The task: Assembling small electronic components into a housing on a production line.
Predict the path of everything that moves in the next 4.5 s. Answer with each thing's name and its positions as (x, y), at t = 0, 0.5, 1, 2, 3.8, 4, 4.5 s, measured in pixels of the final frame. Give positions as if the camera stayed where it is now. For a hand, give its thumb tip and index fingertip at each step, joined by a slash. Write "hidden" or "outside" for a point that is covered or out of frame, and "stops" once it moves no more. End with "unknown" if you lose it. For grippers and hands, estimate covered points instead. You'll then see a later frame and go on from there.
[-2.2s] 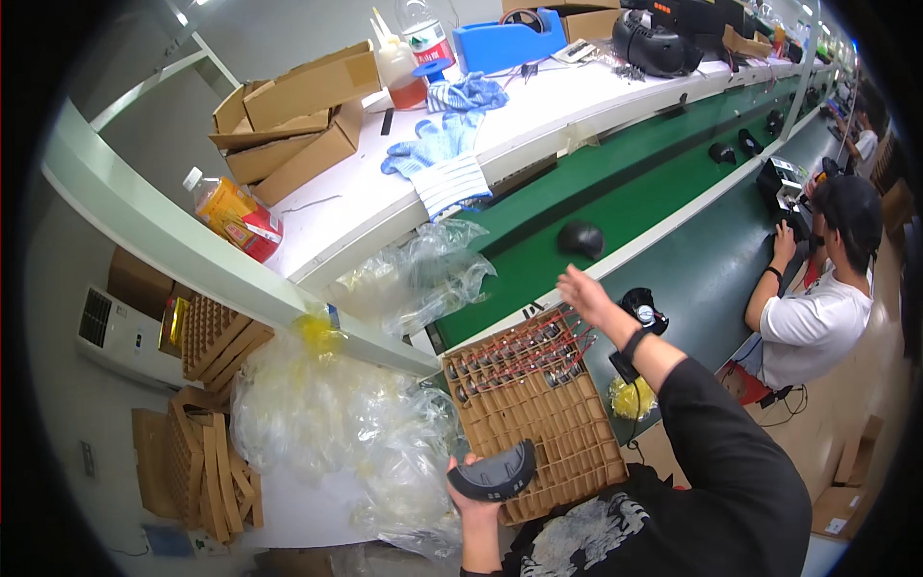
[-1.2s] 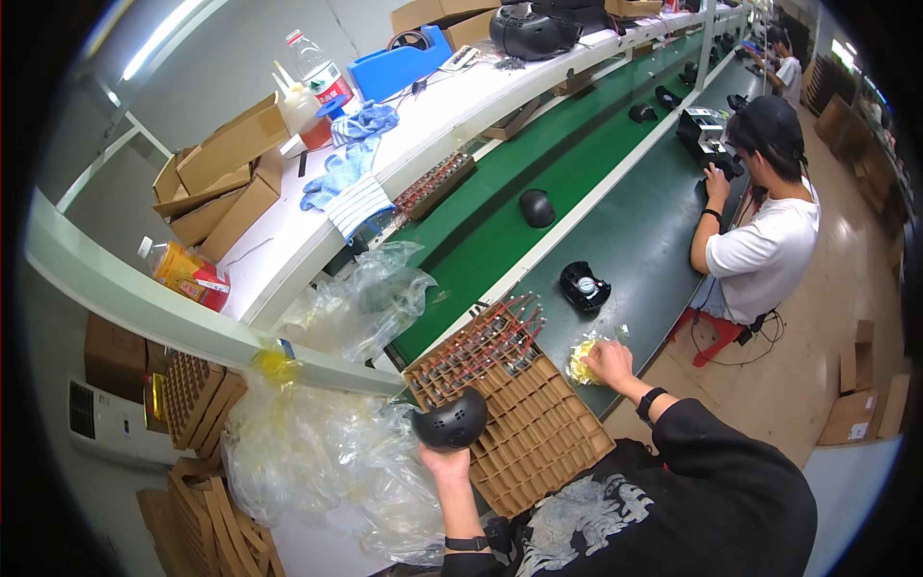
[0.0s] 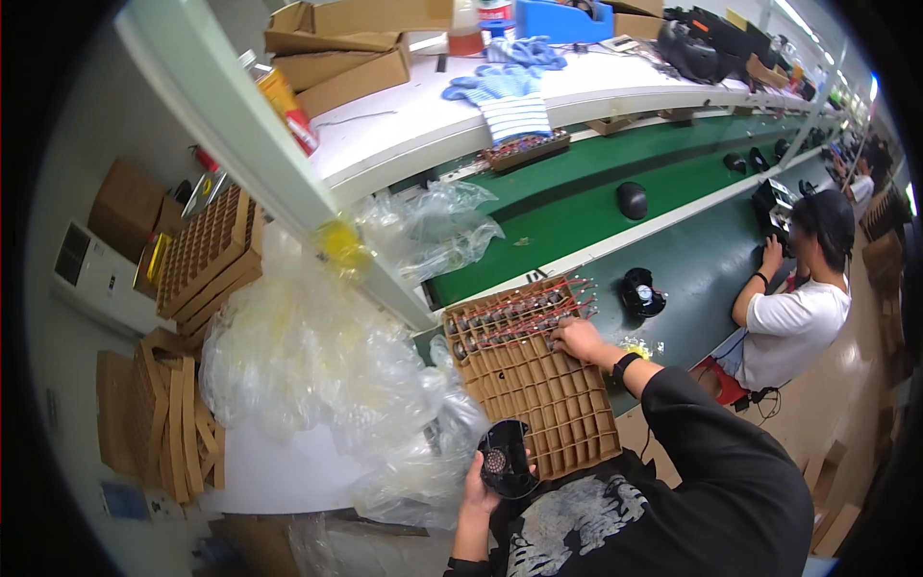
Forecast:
black oval speaker housing: (506, 459) (501, 468) (496, 466) (518, 431) (542, 438) (542, 437) (569, 431)
small round metal speaker with wires: (555, 343) (543, 365) (528, 390) (567, 418) (552, 440) (562, 437) (566, 429)
left hand: (473, 451)/(510, 438) (475, 459)/(507, 448) (468, 456)/(501, 444) (467, 422)/(511, 408) (490, 421)/(530, 411) (491, 419)/(530, 408) (518, 424)/(542, 414)
right hand: (555, 345)/(554, 336) (552, 336)/(555, 333) (542, 387)/(542, 374) (573, 430)/(575, 404) (546, 457)/(546, 435) (549, 449)/(551, 429) (587, 397)/(580, 392)

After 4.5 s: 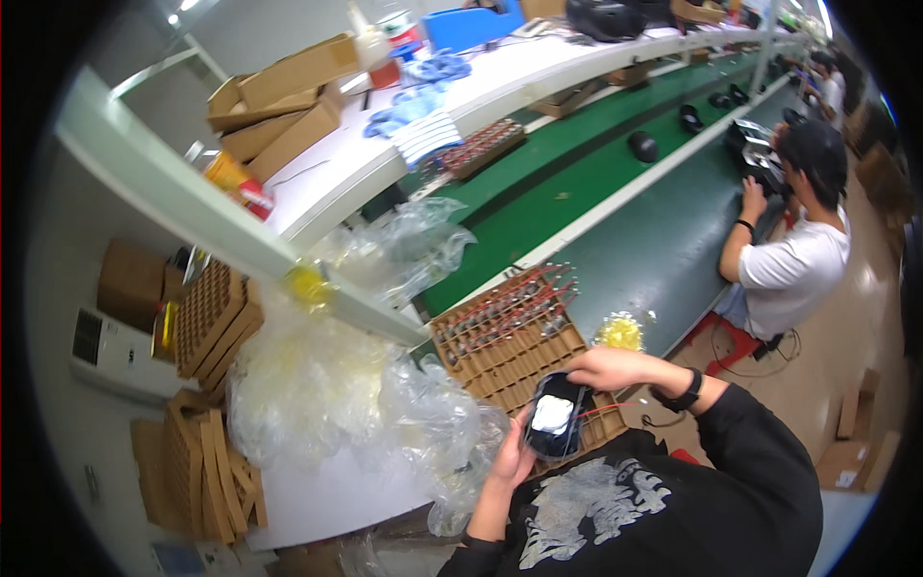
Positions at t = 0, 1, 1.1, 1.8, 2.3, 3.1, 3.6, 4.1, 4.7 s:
black oval speaker housing: (555, 415) (667, 282) stops
small round metal speaker with wires: (552, 414) (673, 278) stops
empty clear plastic bag: (446, 433) (443, 448) (433, 453) (208, 283) (316, 358) (305, 372) (324, 351) (314, 366) (292, 394)
left hand: (511, 416)/(536, 402) (445, 508)/(449, 498) (419, 512)/(423, 501) (162, 292)/(160, 284) (288, 403)/(285, 395) (396, 389)/(408, 369) (332, 388)/(324, 366) (326, 384)/(323, 380) (352, 444)/(350, 436)
right hand: (571, 379)/(566, 376) (690, 295)/(691, 295) (697, 295)/(700, 294) (689, 370)/(701, 351) (644, 445)/(657, 423) (619, 442)/(625, 423) (613, 467)/(617, 451) (589, 460)/(586, 447) (533, 467)/(523, 461)

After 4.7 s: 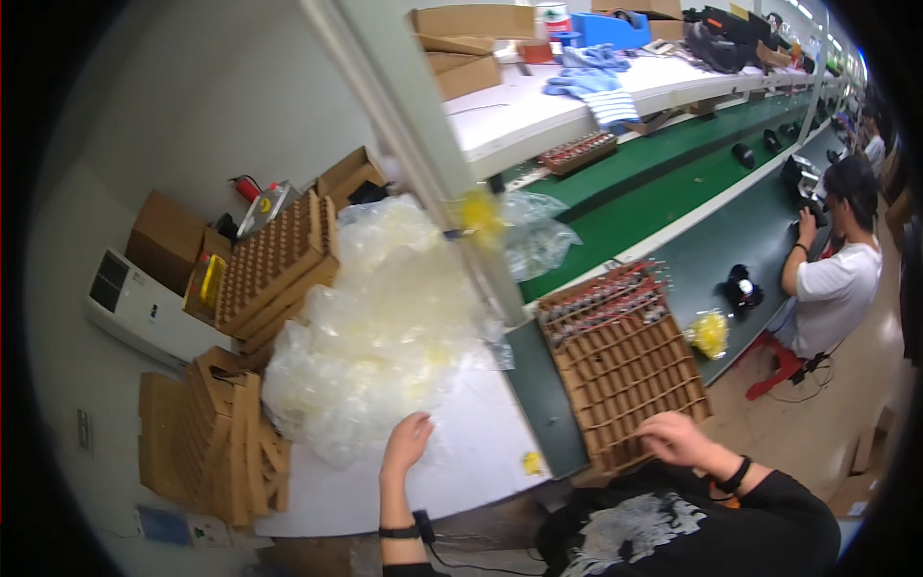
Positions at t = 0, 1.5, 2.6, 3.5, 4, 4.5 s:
right hand: (649, 444)/(643, 437) outside outside/(487, 576) (462, 555)/(461, 549) (472, 570)/(473, 566) outside

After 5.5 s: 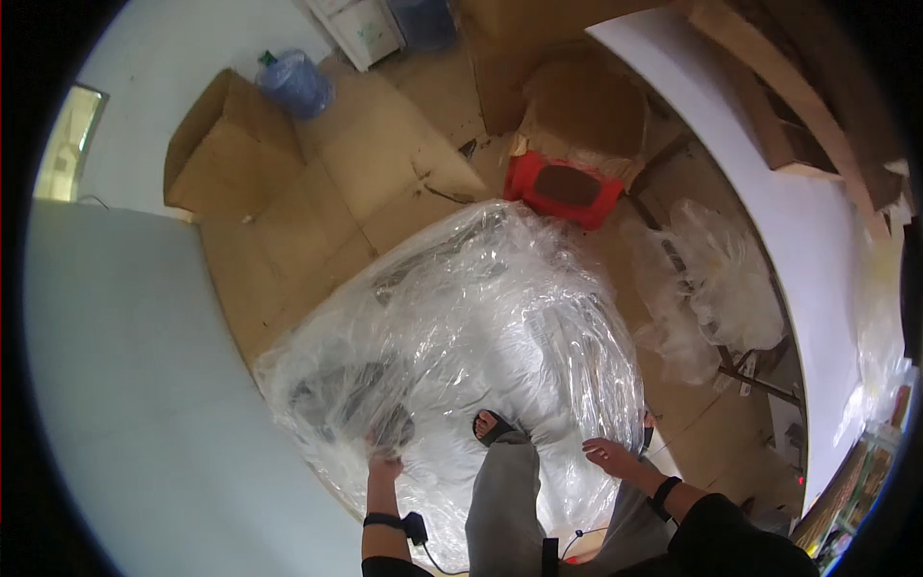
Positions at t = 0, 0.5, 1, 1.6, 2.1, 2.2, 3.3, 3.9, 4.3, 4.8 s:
clear bag of black housings: (353, 404) (465, 511) outside outside hidden hidden (865, 409) (876, 425) hidden (878, 411)
left hand: (376, 438)/(383, 426) (407, 554)/(422, 552) outside unknown
right hand: (587, 457)/(584, 447) (617, 486)/(615, 470) (671, 502)/(644, 498) (746, 512)/(707, 525) unknown

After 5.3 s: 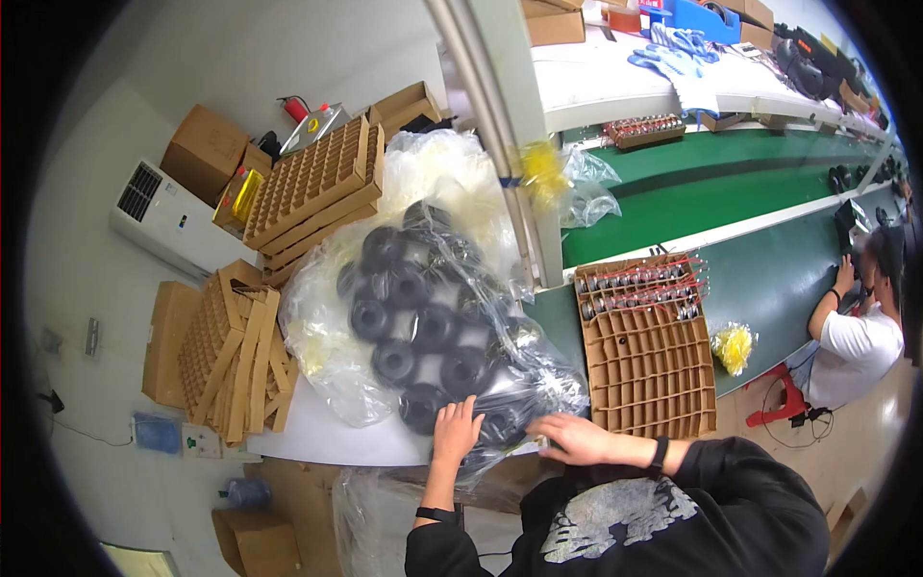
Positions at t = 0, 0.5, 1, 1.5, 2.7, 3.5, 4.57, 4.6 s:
left hand: (481, 417)/(472, 396) (467, 419)/(466, 405) (429, 434)/(423, 429) (436, 437)/(431, 436) (490, 419)/(478, 427) (500, 460)/(485, 460) (561, 414)/(557, 394) (561, 413)/(556, 393)
right hand: (544, 452)/(531, 429) (485, 415)/(483, 404) (550, 382)/(559, 370) (505, 429)/(501, 409) (508, 435)/(515, 428) (579, 393)/(580, 387) (578, 409)/(566, 396) (577, 409)/(565, 396)

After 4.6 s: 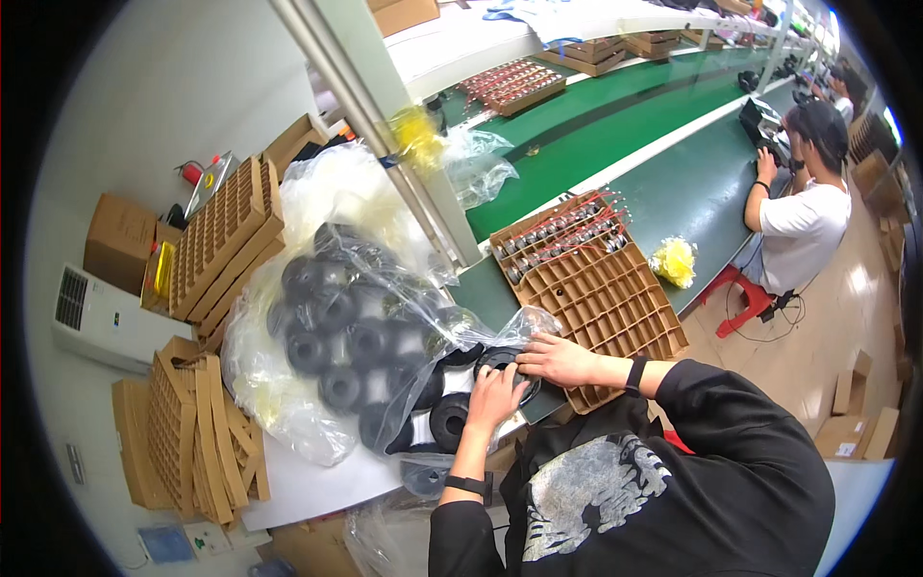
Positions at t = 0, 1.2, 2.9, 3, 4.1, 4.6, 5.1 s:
black rounded housing with protective film: (502, 371) (499, 377) (389, 401) (377, 401) (577, 347) (639, 300) (626, 328)
left hand: (524, 383)/(512, 366) (501, 374)/(501, 375) (422, 401)/(422, 413) (404, 403)/(405, 415) (562, 342)/(550, 328) (611, 298)/(605, 296) (603, 330)/(591, 326)
right hand: (539, 373)/(521, 365) (550, 370)/(544, 367) (540, 360)/(529, 357) (544, 357)/(533, 353) (621, 366)/(626, 316) (667, 309)/(665, 288) (656, 334)/(647, 320)

